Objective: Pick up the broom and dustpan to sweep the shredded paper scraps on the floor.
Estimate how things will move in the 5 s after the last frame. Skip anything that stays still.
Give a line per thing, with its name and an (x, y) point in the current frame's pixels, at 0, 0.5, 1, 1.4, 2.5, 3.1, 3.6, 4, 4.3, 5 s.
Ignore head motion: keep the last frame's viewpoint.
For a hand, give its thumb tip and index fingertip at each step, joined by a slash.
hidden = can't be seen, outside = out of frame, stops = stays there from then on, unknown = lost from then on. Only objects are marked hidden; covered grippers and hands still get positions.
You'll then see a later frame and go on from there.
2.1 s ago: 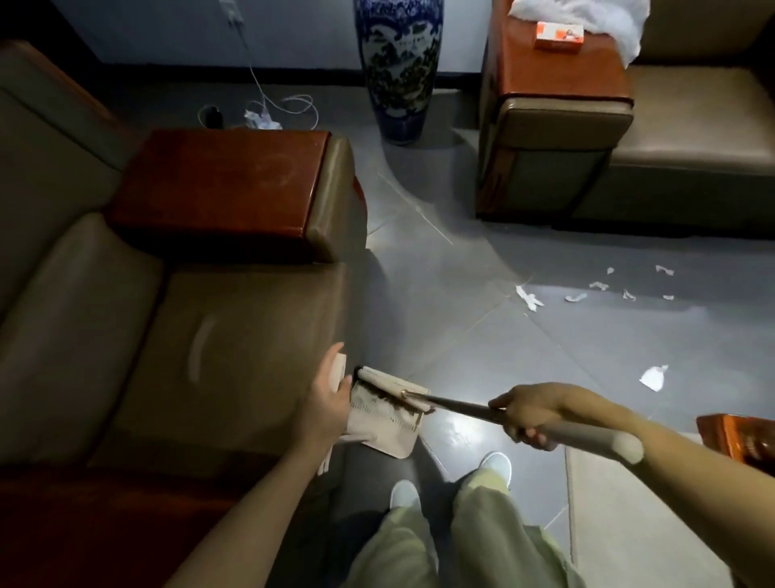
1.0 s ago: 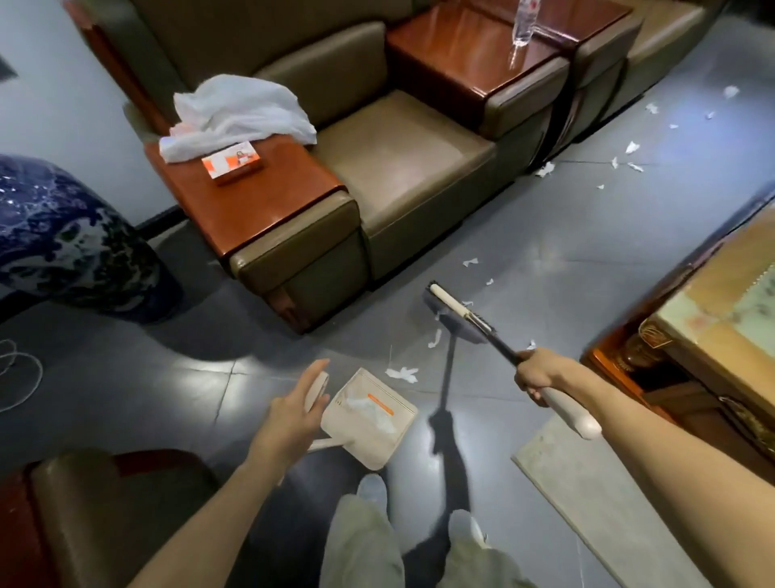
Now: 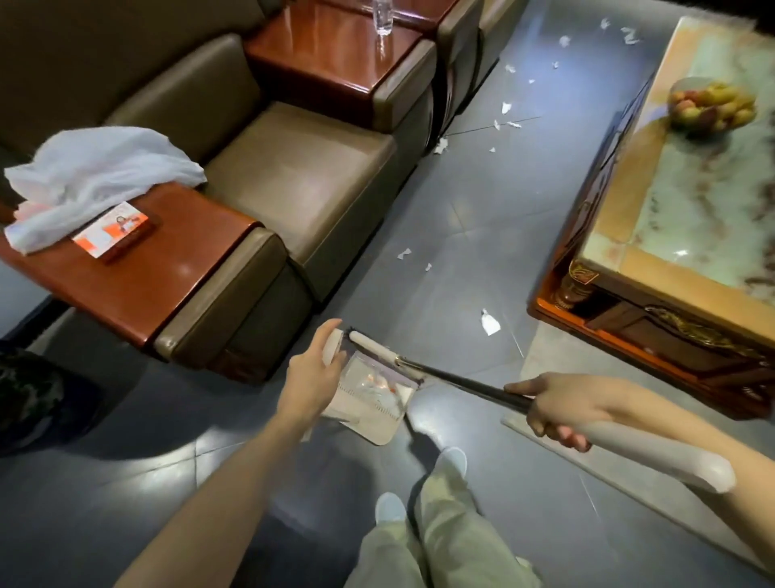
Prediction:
broom with metal shaft and white grip: (484, 390) (567, 301) (526, 305) (539, 243) (439, 174) (464, 156) (525, 90) (542, 32) (533, 17) (527, 42)
beige long-handled dustpan: (366, 400) (449, 315) (463, 290) (440, 259) (388, 172) (387, 182) (449, 103) (480, 39) (480, 22) (480, 10)
left hand: (344, 348)/(344, 320) (429, 275)/(431, 248) (451, 237)/(450, 214) (425, 221)/(424, 198) (363, 137)/(365, 117) (370, 148)/(373, 130) (430, 75)/(432, 58) (464, 17)/(464, 1) (464, 2)/outside outside
right hand: (538, 415)/(505, 407) (599, 332)/(576, 318) (549, 331)/(539, 325) (557, 266)/(563, 261) (448, 191)/(441, 201) (495, 164)/(474, 160) (543, 92)/(530, 96) (555, 42)/(544, 46) (547, 24)/(536, 34) (558, 42)/(544, 53)

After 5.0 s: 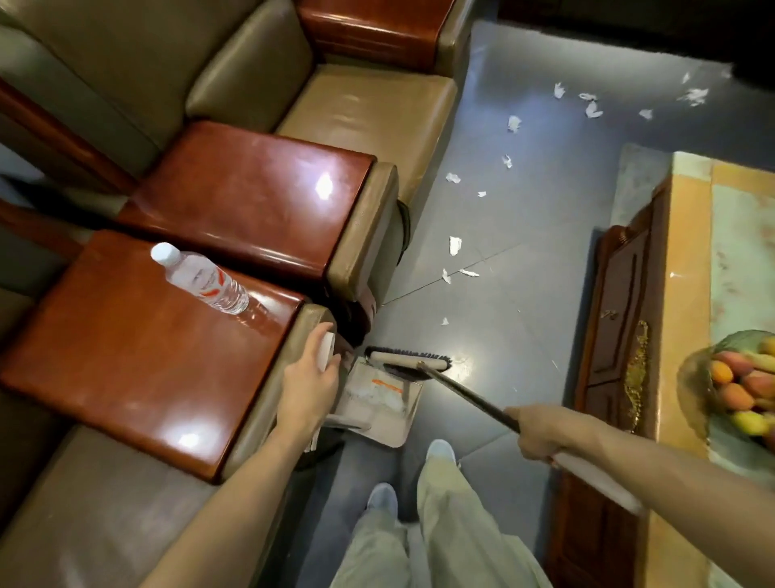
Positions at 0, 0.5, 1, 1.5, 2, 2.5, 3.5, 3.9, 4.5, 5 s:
broom with metal shaft and white grip: (472, 398) (544, 407) (527, 360) (551, 396) (565, 269) (554, 191) (611, 123) (605, 59) (580, 45) (586, 13)
beige long-handled dustpan: (373, 404) (389, 412) (442, 360) (447, 370) (464, 302) (499, 216) (522, 163) (530, 98) (534, 58) (530, 45)
left hand: (336, 354)/(331, 322) (366, 367)/(367, 334) (422, 311)/(423, 282) (427, 316)/(427, 286) (440, 263)/(440, 238) (463, 183)/(461, 162) (496, 147)/(492, 129) (507, 77)/(508, 59) (500, 31)/(494, 21) (508, 28)/(501, 19)
right hand: (533, 452)/(507, 417) (608, 463)/(572, 408) (556, 403)/(546, 398) (600, 441)/(570, 401) (587, 297)/(579, 299) (583, 210)/(568, 222) (639, 134)/(621, 146) (624, 78)/(617, 81) (595, 63)/(593, 57) (598, 19)/(605, 4)

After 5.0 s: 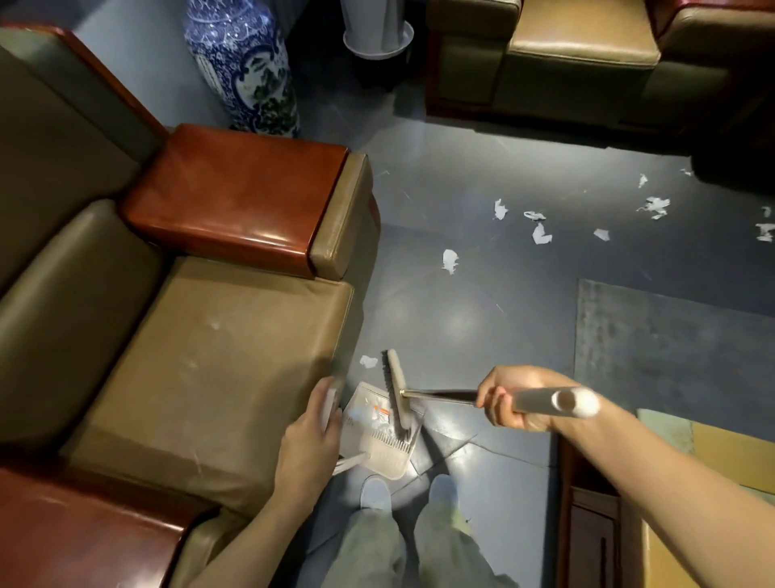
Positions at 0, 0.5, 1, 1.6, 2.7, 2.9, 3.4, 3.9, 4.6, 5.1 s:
broom with metal shaft and white grip: (458, 395) (417, 386) (484, 340) (531, 182) (594, 117) (612, 93) (567, 76) (570, 54) (687, 96) (698, 48)
beige long-handled dustpan: (375, 434) (351, 426) (362, 377) (443, 199) (502, 94) (517, 74) (516, 48) (528, 30) (645, 38) (668, 22)
cluster of torn white paper: (539, 230) (539, 230) (539, 230) (539, 230) (539, 230) (539, 230) (548, 58) hidden hidden hidden
left hand: (337, 406)/(331, 375) (317, 397)/(309, 368) (344, 336)/(339, 306) (422, 170)/(418, 154) (490, 65)/(493, 55) (507, 43)/(511, 36) (520, 20)/(529, 18) (539, 5)/(550, 1) (668, 11)/(683, 5) outside
right hand: (480, 409)/(487, 390) (443, 430)/(440, 435) (518, 364)/(504, 357) (550, 209)/(539, 210) (606, 128)/(596, 138) (618, 114)/(611, 110) (558, 93)/(563, 83) (570, 56)/(564, 66) (679, 101)/(672, 106) (706, 42)/(694, 60)

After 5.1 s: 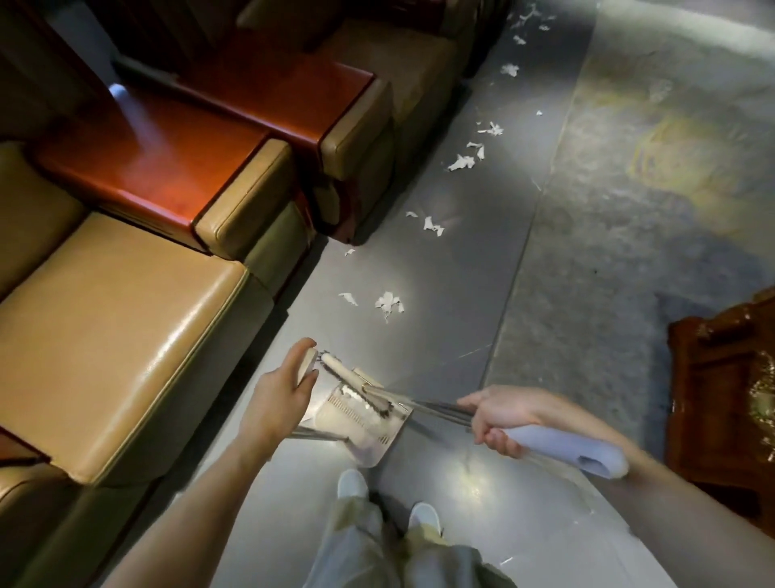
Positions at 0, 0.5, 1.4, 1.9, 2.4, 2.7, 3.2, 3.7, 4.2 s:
broom with metal shaft and white grip: (446, 412) (419, 266) (336, 228) (329, 200) (316, 229) (364, 209) (482, 152) (489, 110) (447, 144)
beige long-handled dustpan: (358, 419) (307, 296) (270, 223) (251, 207) (252, 206) (281, 192) (398, 132) (427, 115) (403, 114)
bent white paper scrap: (432, 225) (432, 225) (432, 225) (432, 225) (432, 225) (432, 225) (432, 225) (432, 225) (428, 127)
left hand: (318, 365)/(316, 337) (267, 259)/(266, 237) (254, 191)/(260, 171) (232, 182)/(235, 166) (239, 172)/(242, 155) (272, 168)/(276, 148) (374, 110)/(374, 94) (403, 92)/(402, 75) (381, 93)/(379, 81)
right hand: (473, 429)/(451, 412) (437, 292)/(425, 282) (353, 241)/(346, 243) (341, 223)/(336, 230) (333, 234)/(335, 243) (383, 221)/(382, 214) (497, 160)/(490, 165) (498, 128)/(494, 126) (459, 155)/(454, 166)

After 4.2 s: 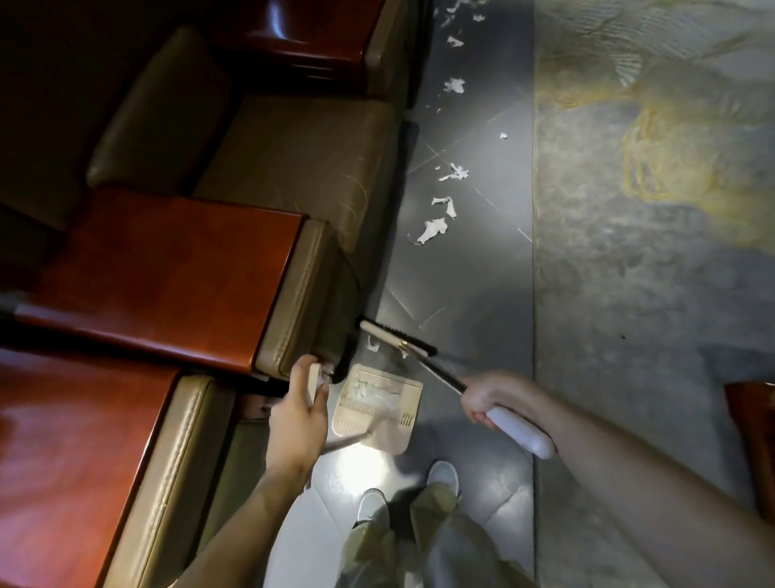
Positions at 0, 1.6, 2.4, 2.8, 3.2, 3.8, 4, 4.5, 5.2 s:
broom with metal shaft and white grip: (446, 378) (458, 316) (454, 383) (527, 291) (554, 176) (515, 94) (515, 76) (501, 93) (524, 145)
beige long-handled dustpan: (373, 411) (373, 367) (351, 422) (413, 326) (452, 219) (437, 136) (443, 109) (446, 92) (443, 120)
left hand: (326, 384)/(317, 354) (337, 354)/(329, 325) (321, 373)/(312, 343) (385, 298)/(373, 268) (415, 186)/(410, 161) (415, 111)/(412, 98) (418, 97)/(413, 85) (422, 93)/(415, 82) (425, 85)/(421, 71)
right hand: (474, 417)/(465, 408) (490, 351)/(482, 352) (496, 399)/(486, 388) (573, 313)/(552, 305) (580, 200)/(583, 194) (533, 119)/(518, 118) (535, 94)/(523, 97) (524, 106)/(524, 116) (581, 137)/(544, 153)

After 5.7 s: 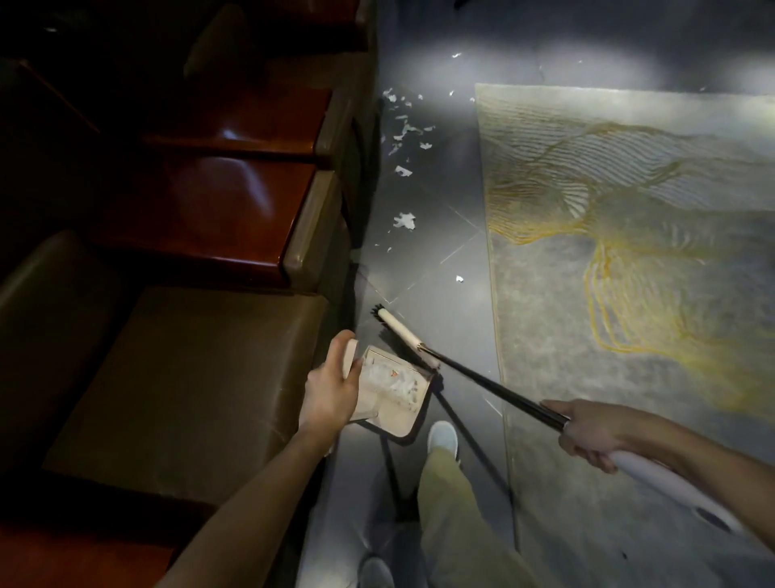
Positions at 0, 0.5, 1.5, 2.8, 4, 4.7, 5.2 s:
broom with metal shaft and white grip: (509, 395) (530, 243) (510, 197) (437, 158) (474, 53) (472, 13) (454, 36)
beige long-handled dustpan: (387, 393) (444, 244) (435, 182) (394, 124) (420, 53) (420, 28) (420, 19)
left hand: (362, 358)/(356, 330) (419, 224)/(411, 206) (420, 156)/(415, 143) (375, 112)/(367, 103) (403, 39)/(400, 29) (401, 16)/(399, 8) (400, 18)/(399, 7)
right hand: (575, 444)/(534, 423) (563, 264)/(537, 267) (547, 209)/(514, 204) (457, 158)/(450, 165) (490, 54)/(481, 64) (486, 13)/(477, 21) (467, 34)/(463, 44)

